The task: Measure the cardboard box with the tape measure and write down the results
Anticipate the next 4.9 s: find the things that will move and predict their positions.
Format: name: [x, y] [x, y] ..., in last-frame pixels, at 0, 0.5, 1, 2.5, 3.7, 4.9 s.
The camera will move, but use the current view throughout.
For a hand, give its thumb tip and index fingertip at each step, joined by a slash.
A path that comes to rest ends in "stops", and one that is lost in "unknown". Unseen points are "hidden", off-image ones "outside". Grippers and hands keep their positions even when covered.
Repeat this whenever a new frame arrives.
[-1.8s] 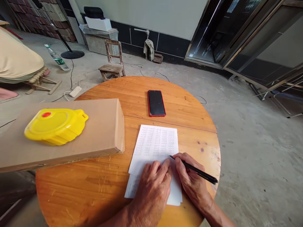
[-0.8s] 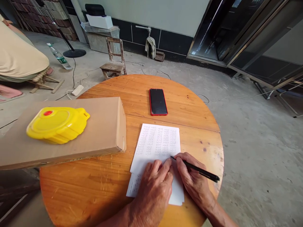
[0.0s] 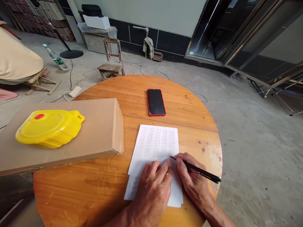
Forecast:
black pen: [196, 169] [196, 168] [200, 168] [197, 167] [206, 169] [199, 168]
right hand: [177, 158]/[173, 161] [178, 159]/[174, 162] [181, 158]/[177, 162] [180, 158]/[176, 163] [186, 159]/[181, 162] [182, 158]/[178, 161]

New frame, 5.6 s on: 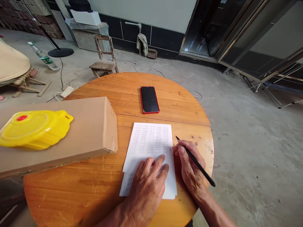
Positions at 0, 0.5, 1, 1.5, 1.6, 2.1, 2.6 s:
black pen: [196, 161] [193, 157] [213, 165] [188, 188] [189, 189] [164, 153] [161, 152]
left hand: [158, 175]/[168, 167] [138, 196]/[146, 178] [155, 201]/[158, 179] [153, 202]/[157, 180] [156, 203]/[158, 180] [159, 200]/[158, 181] [157, 205]/[159, 180]
right hand: [181, 149]/[177, 145] [183, 147]/[178, 142] [196, 159]/[191, 150] [183, 180]/[173, 169] [183, 181]/[174, 169] [166, 149]/[156, 143] [190, 177]/[180, 164]

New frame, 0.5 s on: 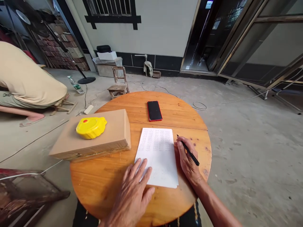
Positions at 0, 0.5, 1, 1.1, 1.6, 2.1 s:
black pen: [188, 151] [203, 154] [186, 177] [187, 178] [166, 150] [164, 150]
left hand: [146, 182]/[152, 168] [160, 189]/[162, 170] [159, 191]/[161, 171] [161, 191]/[162, 171] [163, 189]/[162, 172] [162, 192]/[163, 172]
right hand: [179, 143]/[176, 140] [188, 149]/[186, 145] [181, 170]/[174, 161] [181, 170]/[174, 162] [168, 146]/[160, 142] [188, 170]/[180, 159]

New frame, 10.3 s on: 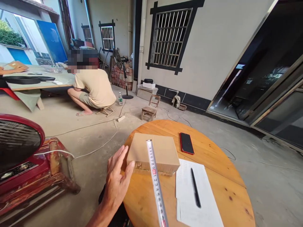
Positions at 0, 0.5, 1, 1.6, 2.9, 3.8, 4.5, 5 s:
yellow tape measure: hidden [143, 210] [178, 204] [153, 148] [150, 141] stops
black pen: [196, 187] [196, 187] [196, 187] [196, 187] outside [201, 183] [201, 179] [197, 181]
left hand: [131, 160]/[128, 147] [122, 169]/[125, 162] [143, 170]/[143, 168] [139, 162]/[140, 153] [182, 219]/[189, 210] [178, 206]/[186, 198] stops

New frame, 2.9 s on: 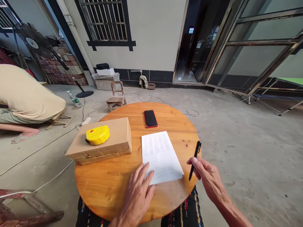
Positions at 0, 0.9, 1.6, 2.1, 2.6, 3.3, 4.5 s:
black pen: [195, 161] [150, 150] [152, 146] [149, 150] stops
left hand: [149, 183]/[154, 173] [144, 176]/[150, 166] [145, 174]/[149, 166] [145, 175]/[151, 167] [145, 175]/[151, 168] [144, 173]/[150, 164] [144, 172]/[149, 164]
right hand: [192, 158]/[188, 166] [146, 151]/[146, 156] [148, 149]/[148, 154] [147, 151]/[147, 157] stops

